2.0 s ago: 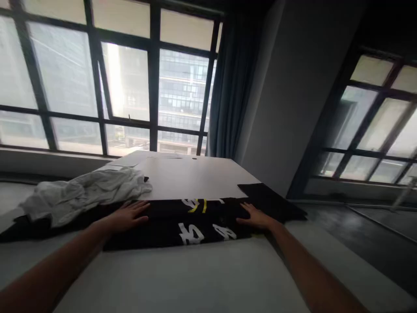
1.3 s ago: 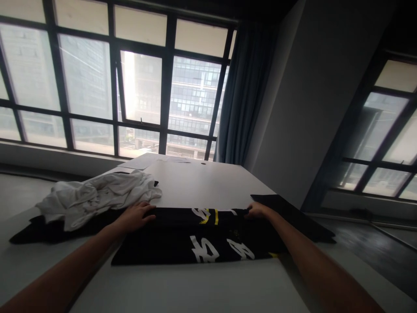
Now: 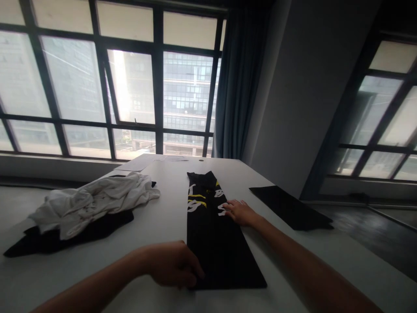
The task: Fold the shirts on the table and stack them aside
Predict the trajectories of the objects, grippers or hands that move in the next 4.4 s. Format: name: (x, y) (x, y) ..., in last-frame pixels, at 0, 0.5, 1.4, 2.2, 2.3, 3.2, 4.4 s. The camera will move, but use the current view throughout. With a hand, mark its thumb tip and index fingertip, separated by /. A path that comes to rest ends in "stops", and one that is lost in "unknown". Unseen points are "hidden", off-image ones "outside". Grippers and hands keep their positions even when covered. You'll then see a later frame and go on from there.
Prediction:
left hand: (192, 285)/(206, 283) (190, 252)/(196, 256) (196, 240)/(194, 232) (200, 235)/(199, 225) (208, 237)/(206, 221) (192, 233)/(199, 232) (185, 209)/(184, 198)
right hand: (226, 212)/(222, 206) (251, 250)/(238, 242) (236, 228)/(234, 217) (232, 225)/(228, 216) (217, 229)/(216, 211) (242, 228)/(234, 228) (219, 213)/(218, 203)

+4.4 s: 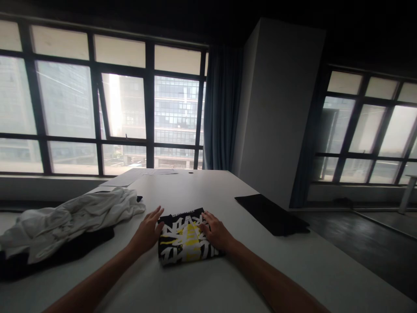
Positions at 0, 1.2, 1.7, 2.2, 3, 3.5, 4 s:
black T-shirt with white and yellow print: (186, 237) (185, 240) (186, 239) (201, 235) (228, 215) (250, 204) (271, 209)
left hand: (167, 220)/(167, 209) (171, 232)/(168, 220) (170, 232)/(163, 221) (166, 230)/(161, 221) (167, 232)/(163, 223) stops
right hand: (200, 222)/(201, 213) (193, 238)/(193, 225) (204, 235)/(214, 236) (226, 223)/(227, 214) (235, 201)/(236, 196) (250, 185)/(252, 183) (247, 210)/(253, 205)

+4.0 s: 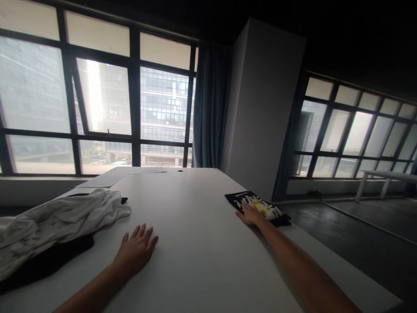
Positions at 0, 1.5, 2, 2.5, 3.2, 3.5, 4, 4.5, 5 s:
white T-shirt: (55, 217) (41, 233) (40, 236) (102, 237) (181, 239) (176, 229) (178, 236) (170, 236) (177, 230)
left hand: (154, 239)/(152, 229) (113, 214)/(114, 215) (65, 220)/(60, 215) (152, 248)/(158, 227) (162, 255)/(164, 229) (145, 226)/(150, 228) (140, 226)/(136, 224) (118, 225)/(129, 219) (130, 228)/(138, 224)
right hand: (236, 209)/(242, 204) (194, 236)/(193, 224) (198, 238)/(197, 229) unknown

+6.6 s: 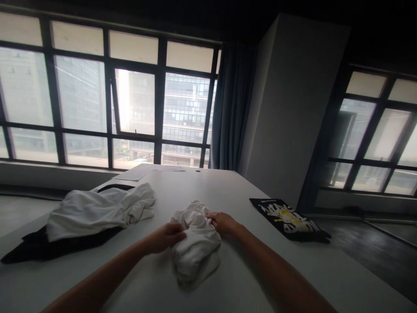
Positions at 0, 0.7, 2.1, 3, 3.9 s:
white T-shirt: (195, 243) (193, 233) (183, 218) (193, 221) (194, 216)
left hand: (185, 232)/(183, 235) (160, 228)/(164, 220) (147, 180)/(144, 180) (177, 205)/(175, 200) unknown
right hand: (212, 221)/(205, 218) (243, 233)/(238, 223) (233, 174)/(234, 171) (223, 209)/(228, 201) (250, 210)/(250, 212)

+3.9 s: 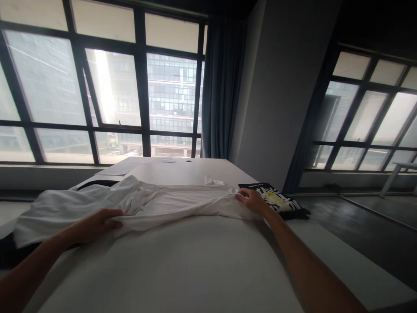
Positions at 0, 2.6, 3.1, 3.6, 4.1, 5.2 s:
white T-shirt: (182, 207) (185, 222) (184, 224) (181, 221) (183, 221) (180, 227)
right hand: (237, 196)/(237, 199) (262, 218)/(259, 213) (234, 200)/(234, 201) (227, 201)/(226, 197) (223, 195)/(224, 192) (235, 214)/(237, 212)

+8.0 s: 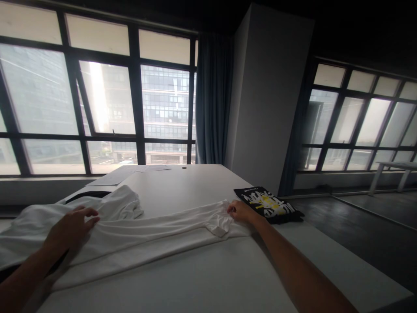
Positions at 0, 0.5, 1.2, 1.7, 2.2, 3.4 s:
white T-shirt: (160, 241) (152, 241) (151, 241) (152, 238) (155, 237) (151, 238)
left hand: (100, 216)/(99, 218) (216, 238)/(218, 224) (206, 206)/(207, 207) (213, 210)/(215, 210) (198, 214)/(201, 215) (170, 221)/(171, 214)
right hand: (233, 214)/(227, 213) (229, 217)/(228, 216) (229, 219)/(218, 208) (226, 208)/(223, 206) (233, 214)/(231, 213) (222, 223)/(218, 221)

